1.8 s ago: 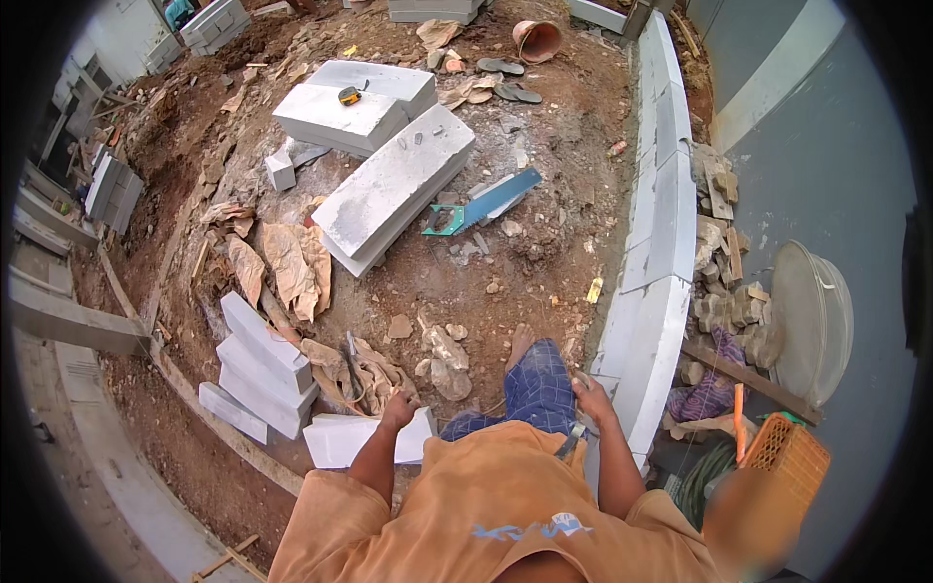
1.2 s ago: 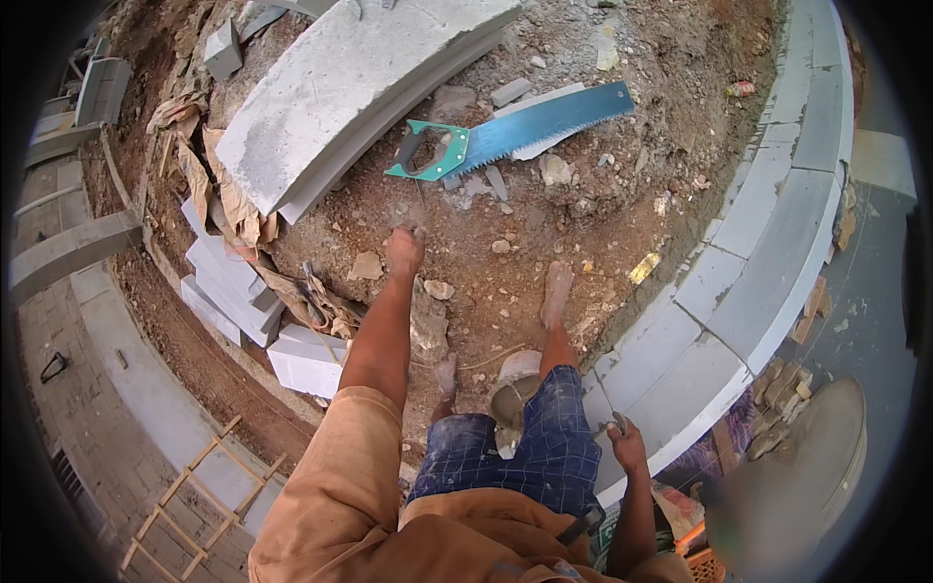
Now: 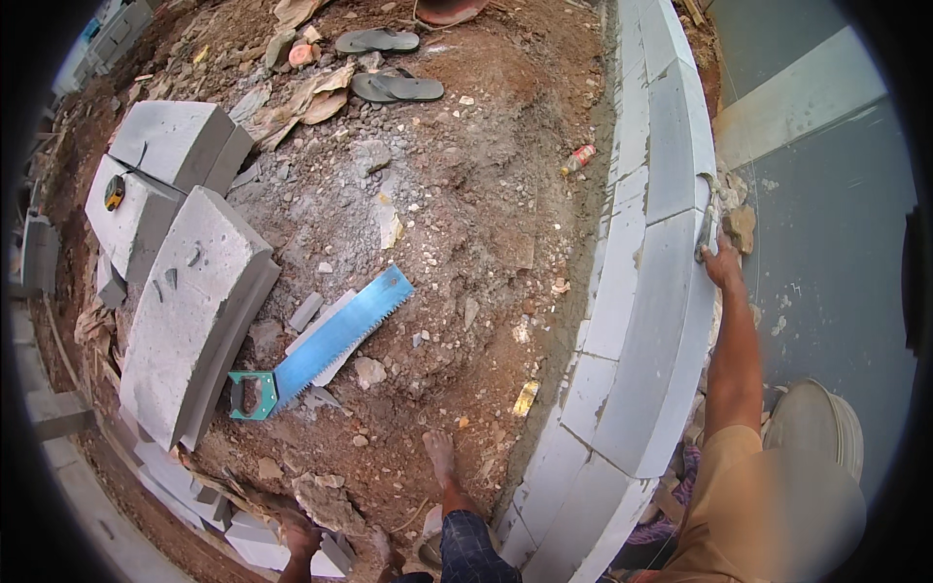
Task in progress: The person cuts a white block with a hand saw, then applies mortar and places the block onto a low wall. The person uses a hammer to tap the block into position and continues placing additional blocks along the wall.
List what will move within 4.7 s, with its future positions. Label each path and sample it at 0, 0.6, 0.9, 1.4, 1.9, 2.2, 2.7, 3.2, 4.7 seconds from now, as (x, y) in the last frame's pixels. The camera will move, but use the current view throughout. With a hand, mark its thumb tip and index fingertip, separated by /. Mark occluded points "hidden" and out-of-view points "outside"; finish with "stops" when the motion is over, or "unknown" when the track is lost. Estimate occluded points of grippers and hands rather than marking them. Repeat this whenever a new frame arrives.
claw hammer: (709, 219) (719, 230) (586, 410) hidden hidden hidden outside outside outside
left hand: (319, 528)/(313, 528) (349, 562)/(350, 560) (350, 541)/(353, 534) (294, 566)/(294, 565) (283, 559)/(283, 558) (323, 555)/(324, 554) outside outside outside
right hand: (703, 248)/(718, 234) (714, 264)/(705, 273) (573, 439)/(567, 433) outside outside outside outside outside outside

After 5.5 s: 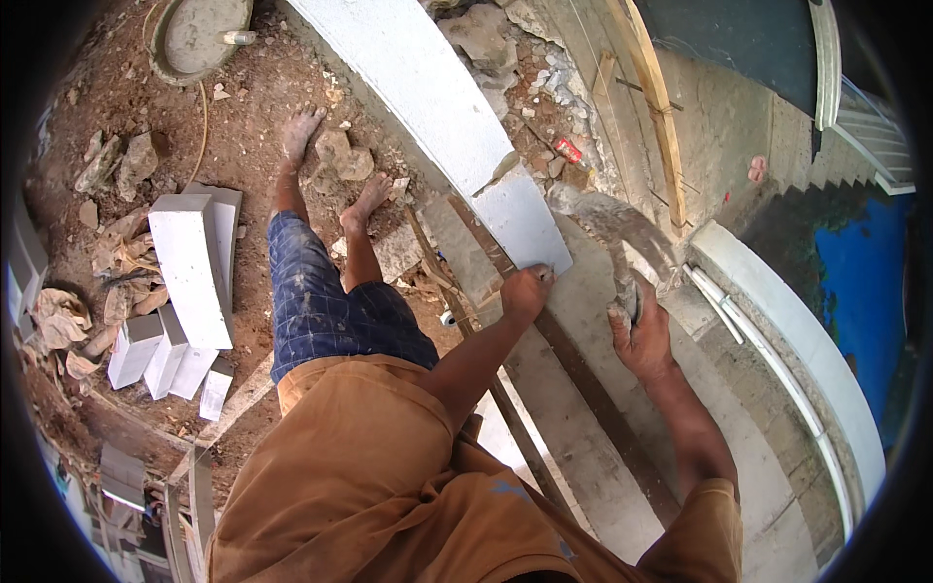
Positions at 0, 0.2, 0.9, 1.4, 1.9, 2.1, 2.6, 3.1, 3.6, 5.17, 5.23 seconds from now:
claw hammer: (620, 262) (595, 257) (668, 189) (676, 185) (722, 198) (579, 266) (569, 248) (600, 224) (602, 201) (543, 341) (546, 347)
left hand: (553, 279)/(548, 274) (553, 277)/(547, 274) (349, 236)/(347, 227) (232, 270)/(235, 270) (222, 299)/(227, 299) (228, 320)/(232, 318) (225, 321)/(228, 317) (227, 334)/(232, 333) (224, 334)/(229, 329) (402, 160)/(410, 132) (423, 194)/(429, 160)
right hand: (605, 306)/(621, 266) (611, 303)/(625, 267) (615, 265)/(648, 225) (606, 276)/(637, 242) (619, 261)/(647, 238) (596, 309)/(615, 287) (590, 297)/(613, 272) (610, 279)/(632, 261) (612, 269)/(634, 243) (510, 329)/(520, 338) (511, 335)/(519, 344)

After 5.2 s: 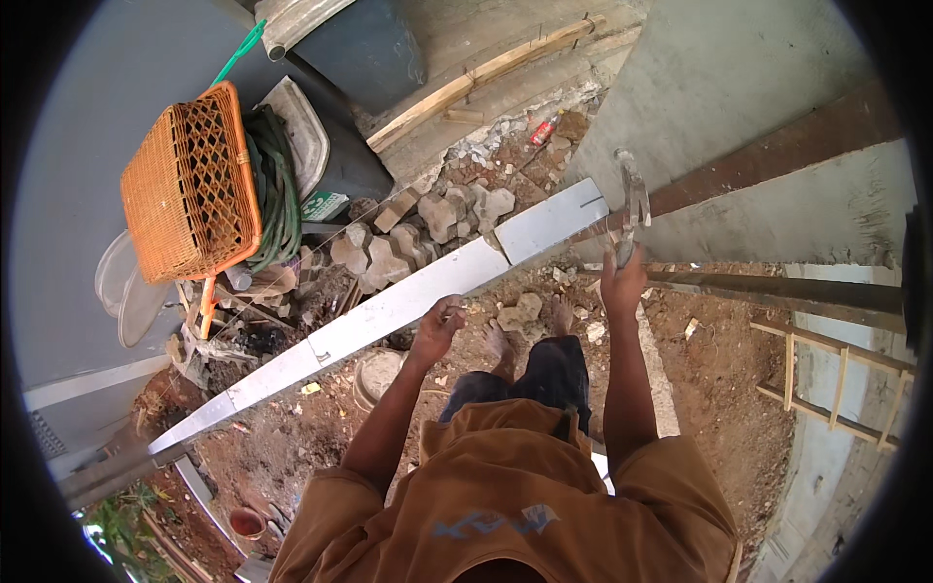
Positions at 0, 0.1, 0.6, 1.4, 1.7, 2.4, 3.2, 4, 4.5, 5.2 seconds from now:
claw hammer: (628, 226) (632, 226) (636, 230) (627, 236) (624, 233) (632, 222) (609, 233) (604, 237) (604, 232) (608, 244)
left hand: (454, 313)/(451, 302) (476, 305)/(471, 292) (567, 209)/(544, 183) (583, 210)/(564, 193) (583, 209)/(563, 193) (572, 189)/(561, 188) (584, 210)/(565, 189) stops
right hand: (606, 256)/(620, 246) (607, 257)/(622, 250) (606, 256)/(621, 252) (599, 263)/(617, 255) (600, 257)/(610, 260) (610, 261)/(613, 265) (597, 259)/(608, 259) (593, 266)/(609, 262) (588, 259)/(605, 256) (594, 273)/(605, 274)

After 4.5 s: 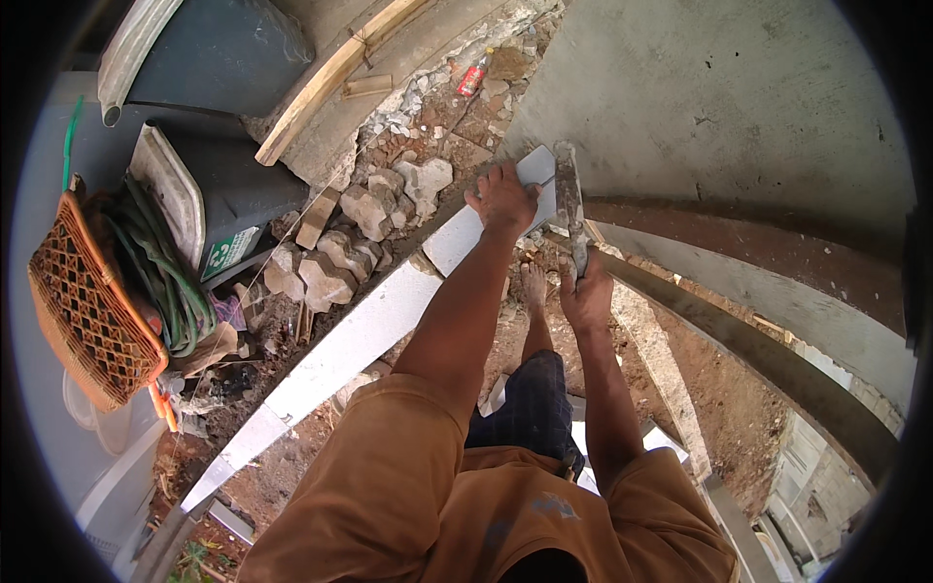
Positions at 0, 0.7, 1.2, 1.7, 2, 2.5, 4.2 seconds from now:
claw hammer: (573, 219) (582, 236) (622, 366) hidden hidden hidden (362, 437)
left hand: (535, 192)/(510, 167) (539, 189)/(508, 161) (442, 269)/(419, 238) (448, 465)/(448, 463) (484, 456)/(488, 451) (446, 506)/(447, 500) (419, 513)/(420, 512)
right hand: (558, 261)/(579, 250) (569, 281)/(582, 275) (625, 387)/(632, 397) (578, 300)/(588, 297) (471, 356)/(485, 342) (385, 402)/(393, 378) (362, 450)/(367, 445)

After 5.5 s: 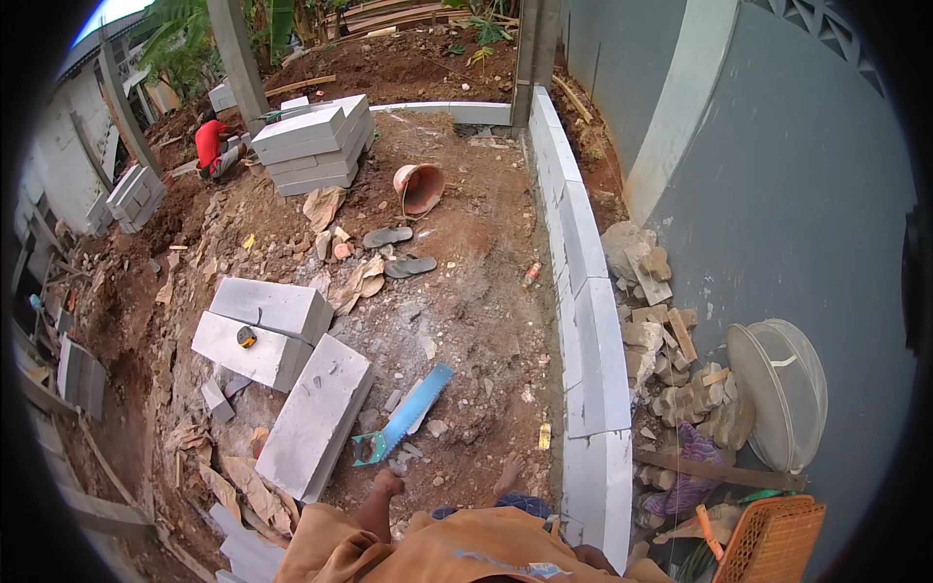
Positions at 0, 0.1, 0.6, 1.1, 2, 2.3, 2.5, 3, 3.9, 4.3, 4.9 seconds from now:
claw hammer: hidden hidden (593, 401) (587, 302) (583, 193) (570, 160) (565, 165) (562, 146) (528, 120) (505, 104) (473, 109)
long metal nail: hidden hidden hidden (474, 255) hidden hidden hidden (477, 113) (474, 131) hidden hidden
left hand: (403, 483)/(403, 480) (396, 479)/(395, 476) (439, 486)/(435, 485) (480, 256)/(476, 263) (452, 200)/(453, 204) (474, 188)/(474, 191) (475, 173)/(473, 177) (481, 113)/(479, 118) (478, 129)/(478, 134) (473, 133)/(475, 137) (447, 118)/(443, 125)
right hand: (562, 548)/(567, 550) (570, 532)/(576, 535) (595, 405)/(598, 413) (585, 299)/(589, 304) (575, 180)/(578, 184) (565, 149)/(566, 153) (560, 148)/(562, 152) (555, 130)/(556, 133) (523, 107)/(525, 109) (499, 97)/(501, 98) (469, 101)/(471, 101)

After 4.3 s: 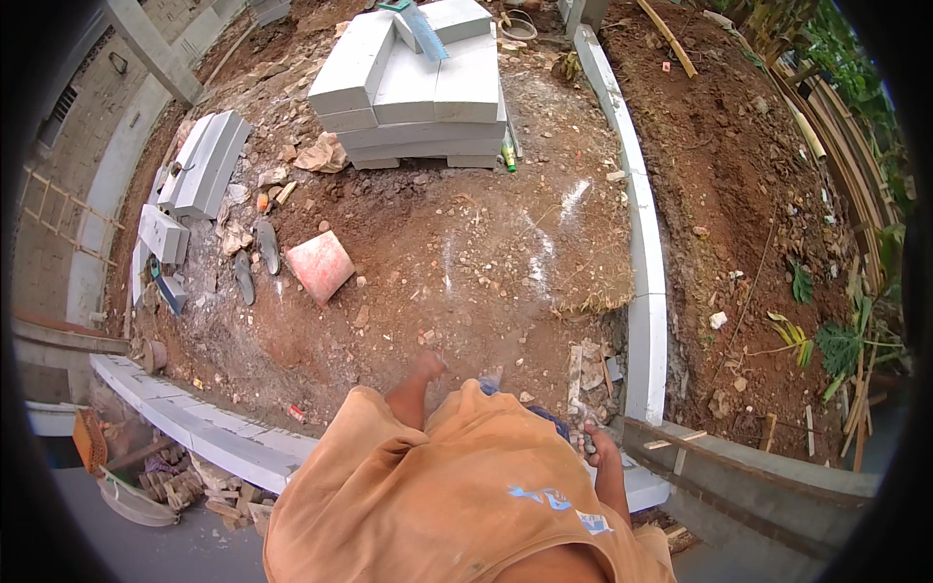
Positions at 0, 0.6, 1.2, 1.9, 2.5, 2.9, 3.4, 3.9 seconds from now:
claw hammer: (588, 433) (590, 356) (531, 233) (520, 235) stops
left hand: (442, 364)/(436, 366) (447, 304)/(440, 298) (464, 439)/(465, 439) (412, 467)/(414, 463) (389, 374)/(386, 368) (494, 349)/(493, 343) (517, 312)/(518, 308) (563, 344)/(560, 340)
right hand: (586, 423)/(586, 428) (583, 350)/(586, 354) (558, 255)/(562, 244) (529, 419)/(525, 416) (557, 463)/(545, 471) (617, 447)/(610, 447) (537, 488)/(530, 489) (634, 488)/(629, 485)

